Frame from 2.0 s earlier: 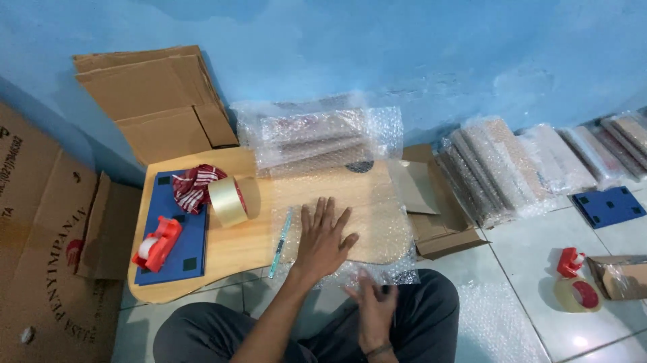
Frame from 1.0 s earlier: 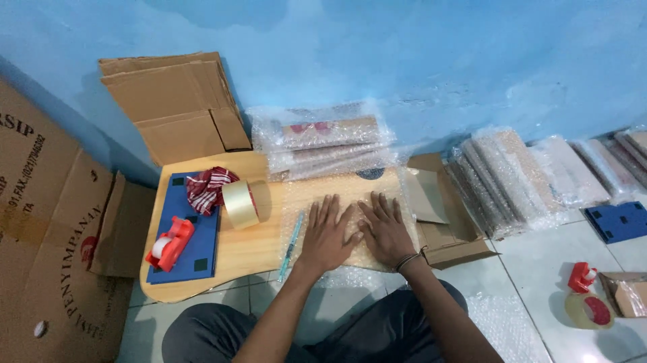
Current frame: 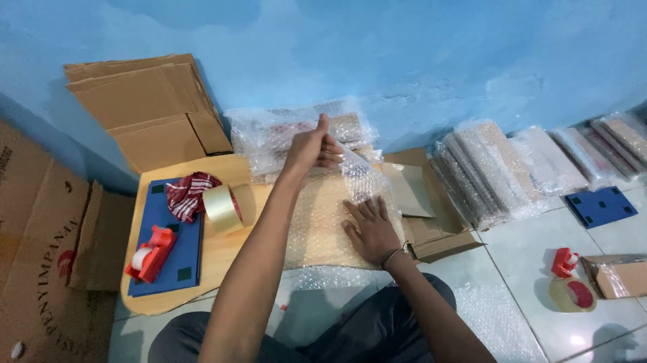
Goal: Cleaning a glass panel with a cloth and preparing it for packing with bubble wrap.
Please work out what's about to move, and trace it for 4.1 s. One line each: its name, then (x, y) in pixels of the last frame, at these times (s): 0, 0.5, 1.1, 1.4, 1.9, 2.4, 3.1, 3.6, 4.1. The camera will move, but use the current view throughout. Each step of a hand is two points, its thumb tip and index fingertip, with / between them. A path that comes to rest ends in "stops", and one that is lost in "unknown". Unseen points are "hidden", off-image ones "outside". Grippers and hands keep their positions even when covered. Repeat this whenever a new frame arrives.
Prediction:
left hand: (324, 114)/(331, 142) (360, 175)/(364, 158) (335, 205)/(347, 191) (287, 261)/(298, 246) (279, 249)/(286, 230) (287, 208)/(287, 196) (311, 222)/(311, 205) (306, 216)/(308, 200) (303, 227)/(303, 210)
right hand: (344, 225)/(345, 205) (343, 223)/(345, 204) (344, 222)/(346, 201) (340, 222)/(343, 203) (340, 219)/(345, 207) (342, 218)/(345, 203) (339, 212)/(343, 199) (346, 226)/(345, 212) (345, 225)/(344, 207)

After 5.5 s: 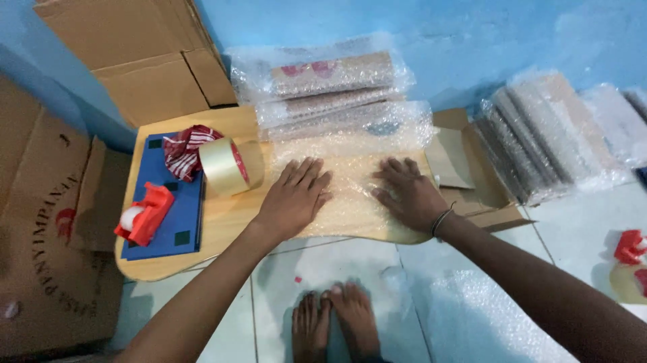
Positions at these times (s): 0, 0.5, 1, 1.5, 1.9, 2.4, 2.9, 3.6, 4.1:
red tape dispenser: (145, 214) (145, 214) (145, 214) (145, 214) (145, 214) (145, 214) (145, 214) (145, 214) (168, 204)
left hand: (330, 195)/(328, 176) (330, 198)/(330, 178) (327, 196)/(328, 179) (331, 192)/(327, 174) (331, 195)/(331, 176) (330, 194)/(321, 166) (330, 189)/(317, 160) (201, 206)/(167, 174) (175, 219)/(156, 192)
right hand: (378, 190)/(375, 177) (378, 197)/(378, 181) (375, 194)/(376, 179) (378, 198)/(377, 180) (387, 181)/(387, 169) (356, 201)/(367, 159) (366, 194)/(372, 159) (359, 202)/(359, 171) (347, 213)/(346, 187)

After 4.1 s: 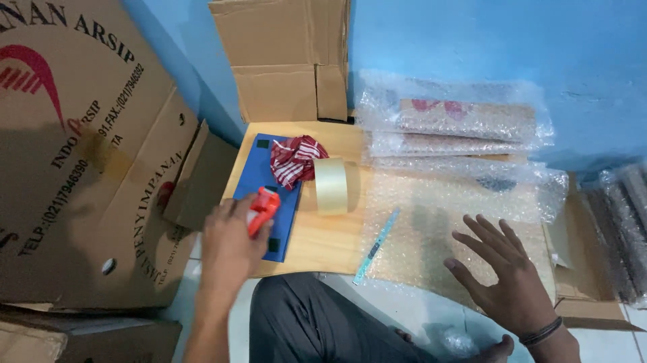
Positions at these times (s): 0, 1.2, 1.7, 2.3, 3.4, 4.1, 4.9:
red tape dispenser: (263, 211) (309, 234) stops
blue-backed mirror glass panel: (265, 188) (265, 195) (259, 193) (234, 165) (241, 158) (462, 233) (491, 232)
red and white striped cloth: (296, 160) (296, 160) (296, 160) (286, 144) (306, 156) stops
clear packing tape roll: (332, 186) (332, 186) (332, 186) (332, 186) (340, 196) (323, 185) (323, 185)
left hand: (265, 227)/(254, 196) (296, 237)/(243, 202) (284, 236)/(233, 201) (255, 230)/(218, 184) (250, 233)/(199, 203) (347, 298)/(390, 253) (417, 242)/(422, 224)
right hand: (448, 269)/(452, 240) (453, 273)/(458, 244) (461, 271)/(466, 244) (463, 275)/(466, 245) (325, 219)/(344, 181) (549, 208)/(563, 153) (589, 267)/(575, 269)

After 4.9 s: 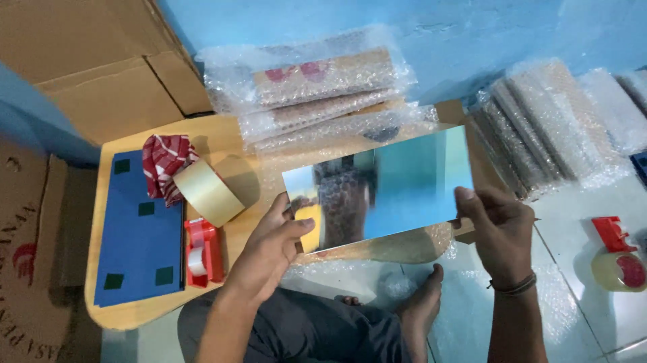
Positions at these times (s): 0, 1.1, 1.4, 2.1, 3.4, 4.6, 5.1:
blue-backed mirror glass panel: (377, 189) (358, 204) (359, 206) (361, 208) (358, 209) stops
teal utility knife: (149, 288) (149, 288) (149, 288) (149, 288) (149, 288) (255, 232) (256, 229)
left hand: (303, 226)/(309, 203) (331, 255)/(285, 190) (329, 253)/(288, 194) (329, 255)/(308, 214) (284, 263)/(267, 240) (266, 285)/(253, 267) (257, 287)/(239, 283)
right hand: (463, 195)/(455, 200) (422, 212)/(429, 205) (422, 215)/(429, 204) (435, 208)/(430, 204) (425, 216)/(428, 199) (413, 227)/(416, 201) (413, 230)/(417, 208)

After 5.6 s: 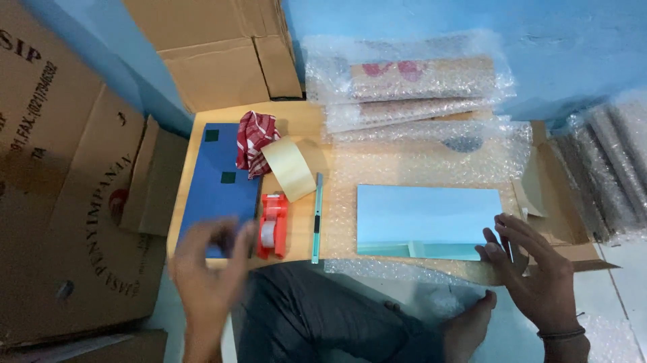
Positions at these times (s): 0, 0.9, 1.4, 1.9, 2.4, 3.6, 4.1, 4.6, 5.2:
red and white striped cloth: (256, 141) (375, 179) (386, 181) (435, 196) (447, 213) (443, 213) (484, 212) (397, 207) (454, 220)
left hand: (251, 232)/(238, 223) (364, 214)/(366, 176) (387, 219)/(403, 184) (491, 252)/(457, 204) (490, 273)/(468, 227) (474, 273)/(461, 227) (522, 282)/(507, 228) (423, 251)/(411, 219) (501, 288)/(477, 233)
right hand: (488, 256)/(495, 231) (534, 242)/(513, 222) (518, 246)/(502, 241) (516, 247)/(498, 252) (514, 249)/(495, 248) (513, 248)/(495, 251) (495, 262)/(497, 249) (516, 251)/(498, 255) (512, 256)/(494, 259)

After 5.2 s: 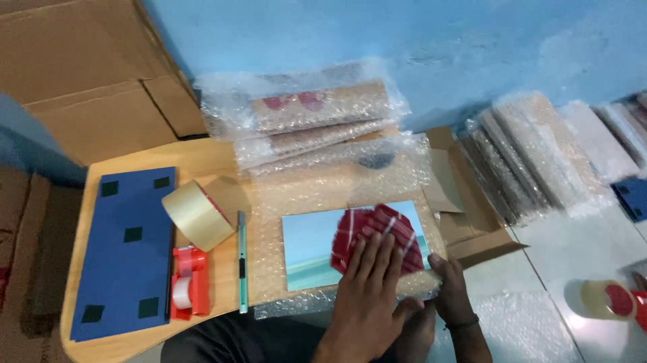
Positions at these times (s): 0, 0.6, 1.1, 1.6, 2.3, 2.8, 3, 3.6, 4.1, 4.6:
red and white striped cloth: (376, 240) (313, 229) (377, 238) (339, 214) (400, 247) (360, 248) (359, 248) (358, 251) (358, 251) (346, 250)
left hand: (422, 300)/(397, 249) (356, 270)/(331, 239) (421, 298)/(397, 249) (383, 254)/(354, 216) (431, 307)/(414, 260) (397, 304)/(378, 263) (394, 304)/(377, 263) (395, 306)/(375, 268) (395, 306)/(375, 268) (379, 302)/(361, 267)
right hand: (438, 260)/(425, 266) (442, 257)/(427, 263) (442, 256)/(433, 257) (439, 257)/(429, 263) (444, 264)/(432, 260) (442, 245)/(429, 238) (435, 241)/(426, 220) (439, 250)/(434, 235) (441, 251)/(434, 237) (435, 252)/(433, 238)

